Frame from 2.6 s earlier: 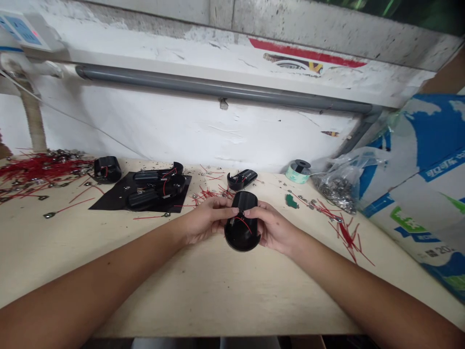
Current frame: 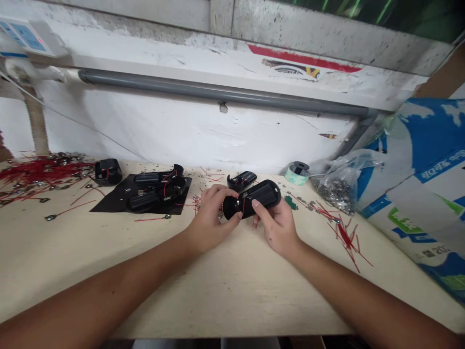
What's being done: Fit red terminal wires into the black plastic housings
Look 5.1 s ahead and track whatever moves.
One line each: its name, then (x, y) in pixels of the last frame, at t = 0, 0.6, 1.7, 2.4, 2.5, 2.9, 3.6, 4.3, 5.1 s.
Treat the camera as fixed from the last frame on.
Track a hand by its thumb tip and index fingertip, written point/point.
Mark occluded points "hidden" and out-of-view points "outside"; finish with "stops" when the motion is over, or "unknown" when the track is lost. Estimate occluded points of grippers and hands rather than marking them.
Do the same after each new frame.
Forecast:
left hand: (238, 214)/(240, 199) (240, 212)/(238, 215) (230, 200)/(230, 207) (225, 193)/(229, 194) (223, 194)/(227, 193) (237, 208)/(240, 201) (238, 207)/(243, 205) (238, 220)/(245, 216) (238, 219)/(244, 193)
right hand: (253, 201)/(256, 204) (248, 204)/(251, 204) (247, 206)/(247, 197) (250, 199)/(255, 205) (252, 198)/(258, 208) (248, 200)/(252, 205) (246, 203)/(248, 207) (251, 201)/(254, 205) (260, 192)/(264, 202)

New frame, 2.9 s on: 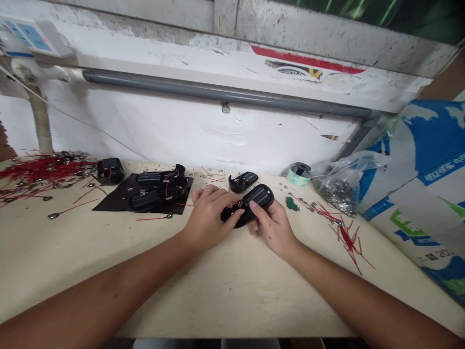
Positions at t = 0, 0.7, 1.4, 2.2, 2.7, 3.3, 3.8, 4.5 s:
black plastic housing: (248, 206) (250, 206) (250, 208) (252, 201) (255, 208) (265, 202) (260, 208) (247, 213)
left hand: (239, 209)/(242, 202) (240, 207)/(245, 205) (240, 220)/(247, 217) (240, 219)/(246, 194) (235, 208)/(243, 196) (228, 212)/(230, 208) (225, 206)/(226, 210) (228, 197)/(231, 202)
right hand: (250, 200)/(253, 206) (248, 204)/(250, 208) (253, 202)/(256, 205) (262, 193)/(266, 203) (264, 187)/(262, 202) (280, 182)/(272, 186) (272, 184)/(265, 191) (253, 199)/(254, 193)

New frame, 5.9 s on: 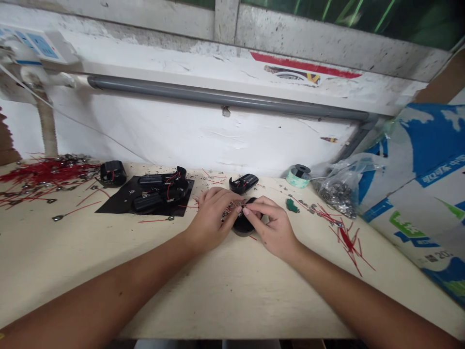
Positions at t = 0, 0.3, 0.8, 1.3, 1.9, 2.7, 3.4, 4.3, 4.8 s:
left hand: (239, 207)/(243, 203) (238, 207)/(243, 209) (239, 206)/(245, 210) (240, 206)/(245, 213) (241, 206)/(247, 214) (240, 208)/(247, 211) stops

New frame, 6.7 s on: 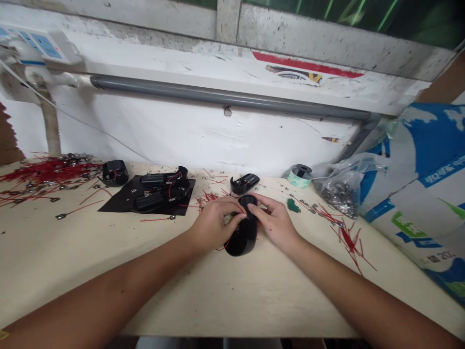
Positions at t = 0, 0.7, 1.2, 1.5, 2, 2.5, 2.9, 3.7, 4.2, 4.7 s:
left hand: (245, 214)/(248, 220) (245, 216)/(249, 220) (245, 214)/(249, 219) (245, 214)/(249, 218) (244, 214)/(250, 219) (245, 217)/(249, 222) (240, 206)/(240, 197) (246, 210)/(242, 202) (248, 212)/(242, 206) (249, 214)/(245, 207)
right hand: (247, 204)/(245, 195) (247, 204)/(246, 195) (247, 204)/(246, 194) (247, 204)/(246, 194) (247, 204)/(246, 195) (246, 205)/(244, 199) (252, 201)/(247, 193) (244, 211)/(240, 207) (243, 214)/(240, 212) (245, 215)/(241, 212)

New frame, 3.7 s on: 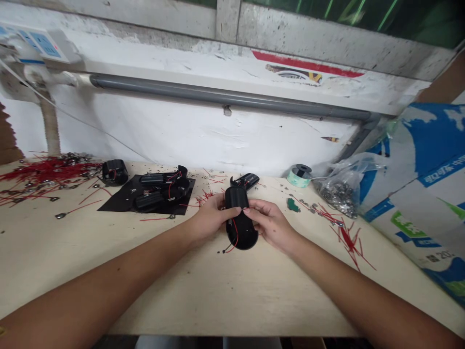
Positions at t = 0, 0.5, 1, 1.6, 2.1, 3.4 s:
black plastic housing: (240, 217) (238, 221) (240, 220) (239, 225) (240, 225) (231, 198)
left hand: (246, 209)/(241, 201) (248, 211)/(242, 206) (248, 213)/(245, 206) (255, 220)/(252, 209) (257, 218)/(252, 211) (233, 190)/(227, 185)
right hand: (244, 210)/(240, 207) (243, 214)/(240, 212) (245, 215)/(241, 211) (245, 220)/(241, 216) (245, 220)/(241, 217) (254, 202)/(246, 205)

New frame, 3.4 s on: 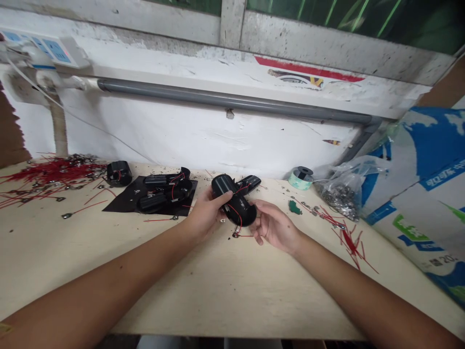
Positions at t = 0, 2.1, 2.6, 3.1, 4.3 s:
left hand: (236, 191)/(230, 187) (238, 224)/(243, 223) (239, 222)/(241, 225) (237, 218)/(238, 220) (217, 194)/(223, 185)

